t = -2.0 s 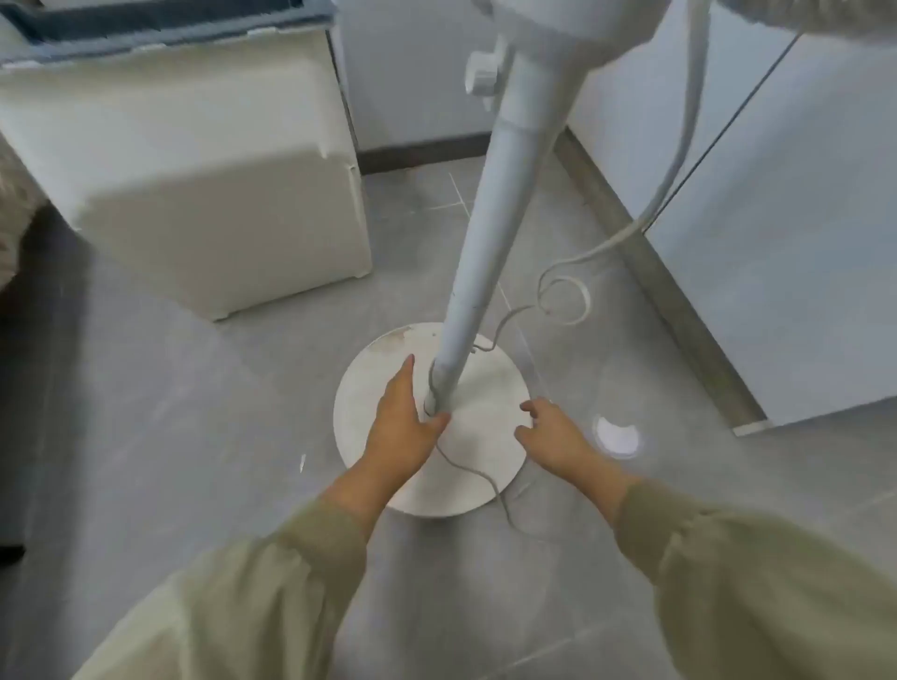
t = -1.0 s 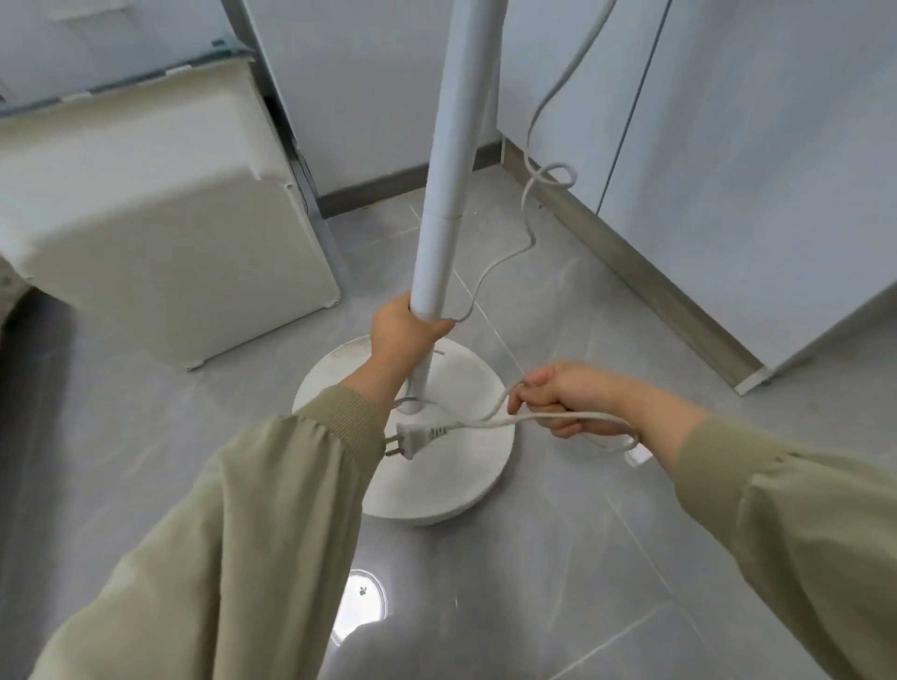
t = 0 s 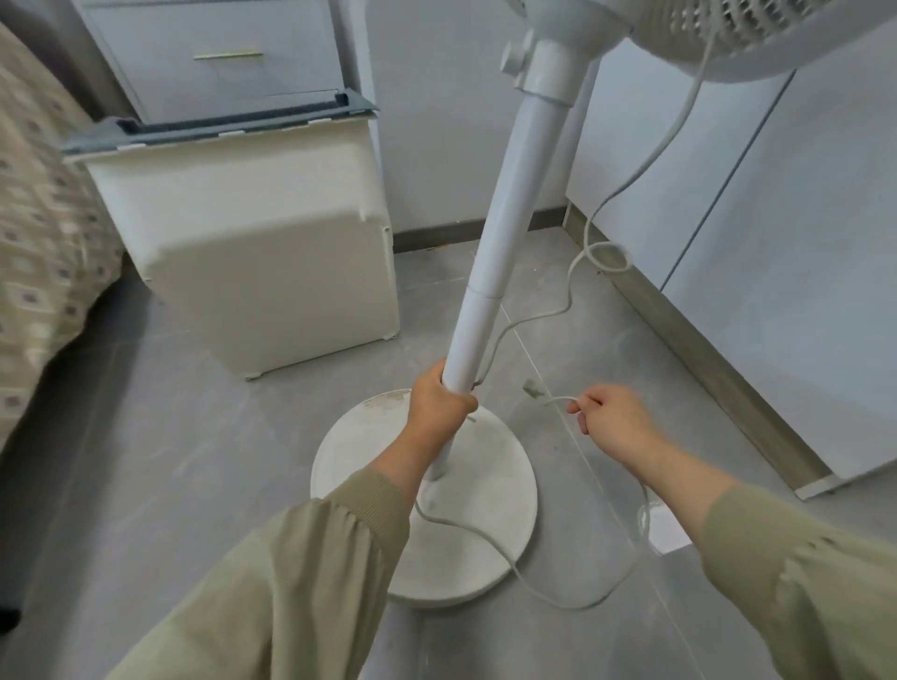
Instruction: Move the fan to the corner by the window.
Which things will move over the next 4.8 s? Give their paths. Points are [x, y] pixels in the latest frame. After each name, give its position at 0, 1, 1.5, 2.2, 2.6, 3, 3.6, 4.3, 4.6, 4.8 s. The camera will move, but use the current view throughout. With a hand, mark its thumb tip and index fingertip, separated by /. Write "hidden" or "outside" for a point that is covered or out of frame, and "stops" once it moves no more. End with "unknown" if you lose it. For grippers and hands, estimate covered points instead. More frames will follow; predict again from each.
white pedestal fan: [512, 203] [477, 230] [474, 220] [463, 215] [468, 220] stops
white fan power cord with plug: [554, 379] [521, 339] [510, 340] [508, 332] [516, 346] [551, 285] [519, 272] [510, 306] [502, 290] [509, 298]
left hand: [473, 403]/[472, 377] [454, 405]/[446, 372] [462, 380]/[477, 336] [466, 350]/[493, 321] [437, 377]/[463, 314] [453, 376]/[463, 305] [490, 348]/[491, 303] [491, 326]/[485, 302] [481, 334]/[476, 319] [470, 332]/[467, 322]
right hand: [583, 398]/[571, 414] [532, 359]/[502, 346] [525, 333]/[495, 330] [498, 302]/[489, 298] [533, 387]/[483, 331] [534, 256]/[513, 269] [487, 257]/[475, 257] [517, 284]/[491, 283] [512, 269]/[483, 259] [496, 316]/[497, 233]

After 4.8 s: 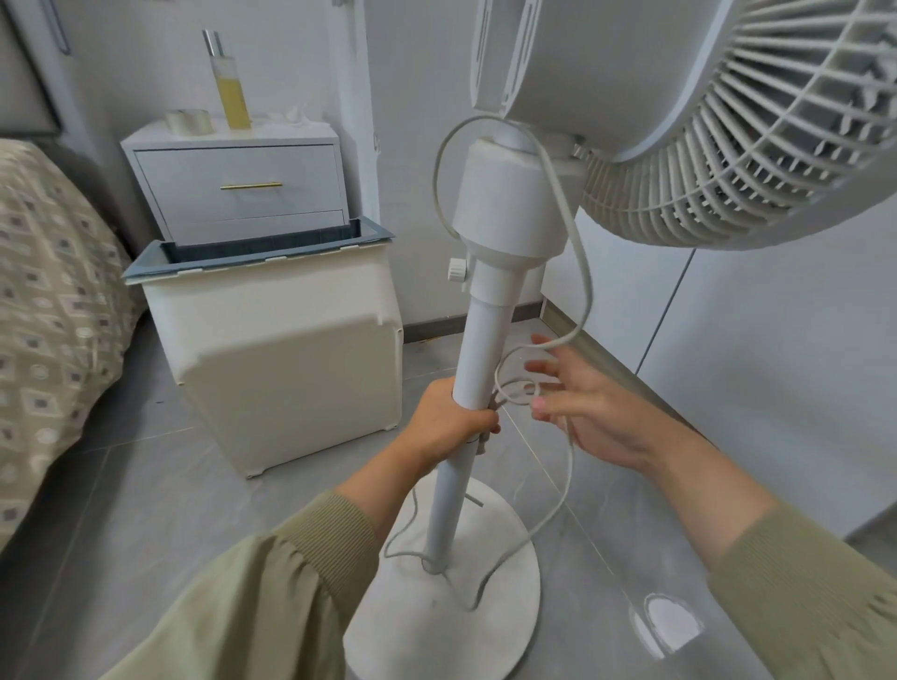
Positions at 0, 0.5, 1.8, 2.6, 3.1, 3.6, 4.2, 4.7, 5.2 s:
white pedestal fan: [488, 325] [479, 316] [459, 259] hidden hidden hidden hidden hidden hidden
white fan power cord with plug: [517, 390] [509, 386] [448, 327] hidden hidden hidden hidden hidden hidden
left hand: [491, 423]/[489, 414] [485, 421]/[479, 410] [464, 396]/[459, 366] unknown
right hand: [524, 410]/[513, 341] [549, 435]/[543, 424] [425, 286]/[430, 264] unknown

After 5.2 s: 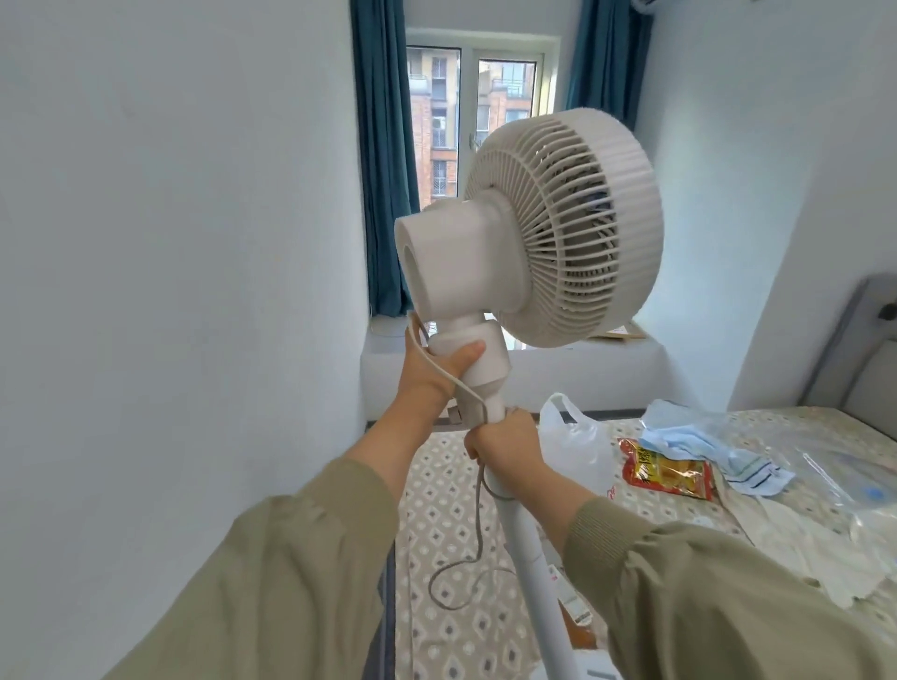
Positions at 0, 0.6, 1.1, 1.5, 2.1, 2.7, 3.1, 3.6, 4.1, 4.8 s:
white pedestal fan: [482, 400] [466, 353] [448, 324] [465, 305] [451, 289] [441, 264] [458, 259] [450, 264] [450, 275] [507, 286]
white fan power cord with plug: [486, 484] [464, 400] [432, 349] [455, 330] [444, 306] [433, 279] [454, 274] [448, 282] [446, 287] [497, 295]
left hand: [494, 339]/[438, 308] [474, 306]/[446, 290] [453, 291]/[431, 272] [474, 274]/[449, 254] [459, 265]/[440, 249] [446, 240]/[429, 227] [463, 238]/[451, 226] [451, 220]/[447, 210] [450, 239]/[451, 231] [510, 257]/[516, 250]
right hand: [475, 445]/[483, 430] [459, 382]/[468, 373] [434, 343]/[444, 337] [452, 322]/[456, 321] [444, 307]/[448, 298] [434, 278]/[437, 272] [450, 271]/[454, 268] [446, 283]/[449, 281] [446, 292]/[450, 289] [499, 299]/[506, 305]

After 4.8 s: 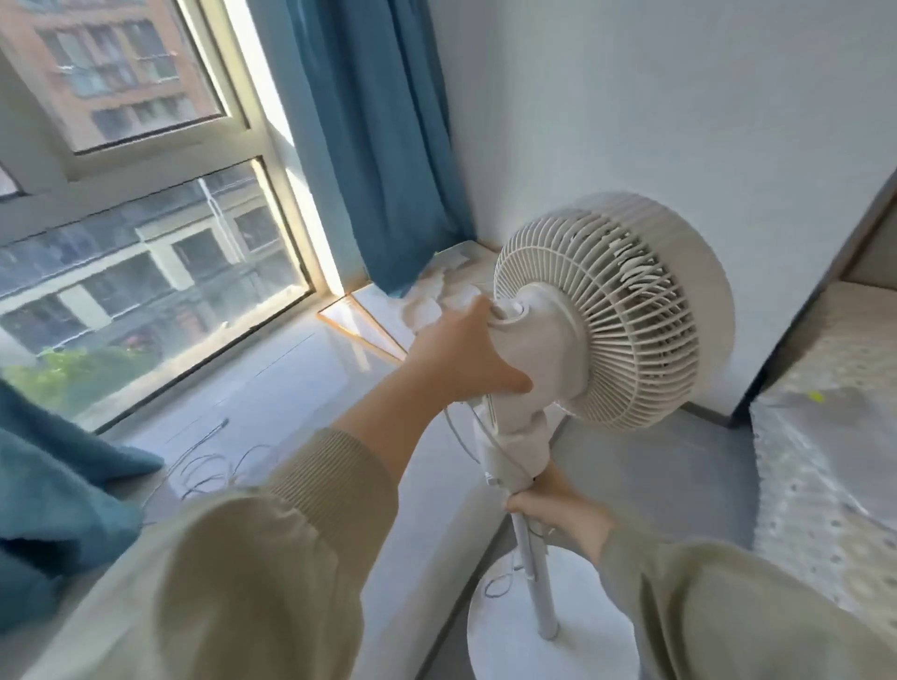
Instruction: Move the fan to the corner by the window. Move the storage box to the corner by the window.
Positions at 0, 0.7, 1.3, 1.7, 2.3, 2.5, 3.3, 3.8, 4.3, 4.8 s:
white pedestal fan: [516, 456] [649, 411] [691, 358] [670, 385] [661, 398] [658, 402] [658, 406] [658, 406] hidden hidden
white fan power cord with plug: [526, 526] [630, 459] [676, 382] [675, 399] [635, 419] [631, 416] [666, 416] hidden hidden hidden
left hand: [534, 380]/[500, 315] [686, 356]/[682, 292] [701, 324]/[689, 288] [675, 364]/[669, 335] [671, 373]/[663, 341] [671, 376]/[661, 345] [692, 464]/[689, 448] outside unknown
right hand: [507, 506]/[515, 491] [612, 439]/[627, 431] [683, 389]/[681, 390] [678, 415]/[674, 413] [633, 413]/[648, 417] [638, 410]/[655, 410] [703, 493]/[723, 494] outside unknown

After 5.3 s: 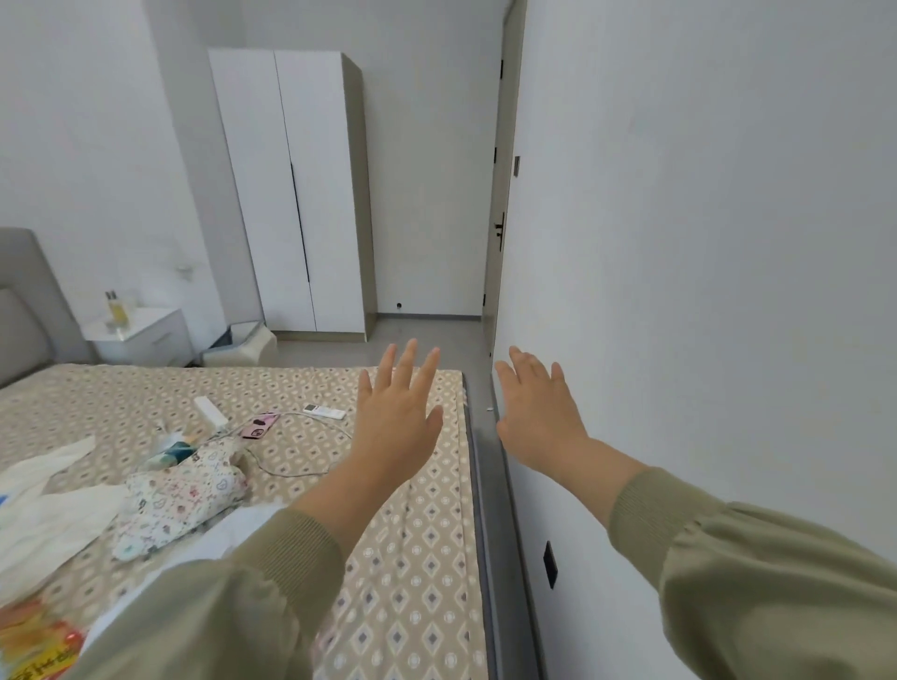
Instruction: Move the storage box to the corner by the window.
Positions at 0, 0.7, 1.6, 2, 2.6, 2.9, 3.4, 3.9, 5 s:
left hand: [440, 395]/[431, 340] [446, 279]/[437, 249] [407, 269]/[403, 242] [358, 257]/[351, 230] [381, 258]/[367, 245] [385, 244]/[370, 235] [386, 236]/[371, 227] [396, 226]/[383, 220] [333, 238]/[320, 231]
right hand: [508, 407]/[500, 351] [466, 282]/[469, 254] [405, 264]/[408, 240] [356, 261]/[354, 240] [383, 255]/[382, 242] [391, 242]/[387, 236] [388, 237]/[383, 230] [393, 228]/[388, 221] [337, 243]/[326, 234]

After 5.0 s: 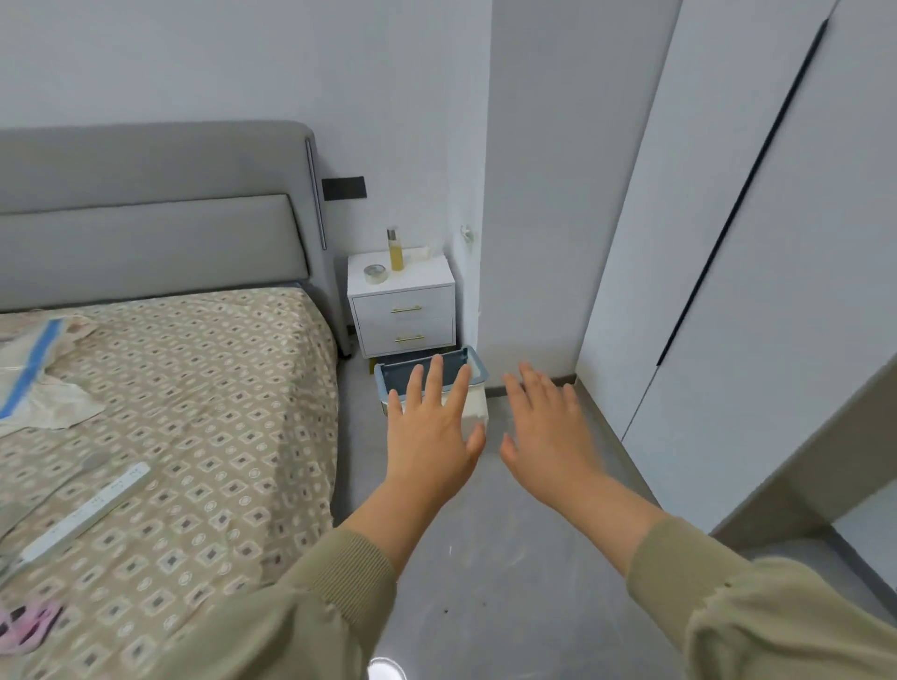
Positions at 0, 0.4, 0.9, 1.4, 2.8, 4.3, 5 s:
white storage box with blue rim: [428, 386] [428, 386] [428, 386] [428, 386] [426, 406] [423, 402] [433, 389]
left hand: [481, 416]/[463, 359] [461, 325]/[445, 287] [416, 295]/[410, 271] [411, 353]/[404, 340] [407, 392]/[408, 391] [363, 385]/[364, 383] [366, 375]/[365, 376]
right hand: [506, 436]/[510, 374] [495, 341]/[495, 298] [434, 306]/[439, 279] [440, 372]/[437, 352] [460, 385]/[468, 371] [472, 380]/[475, 380] [497, 346]/[499, 349]

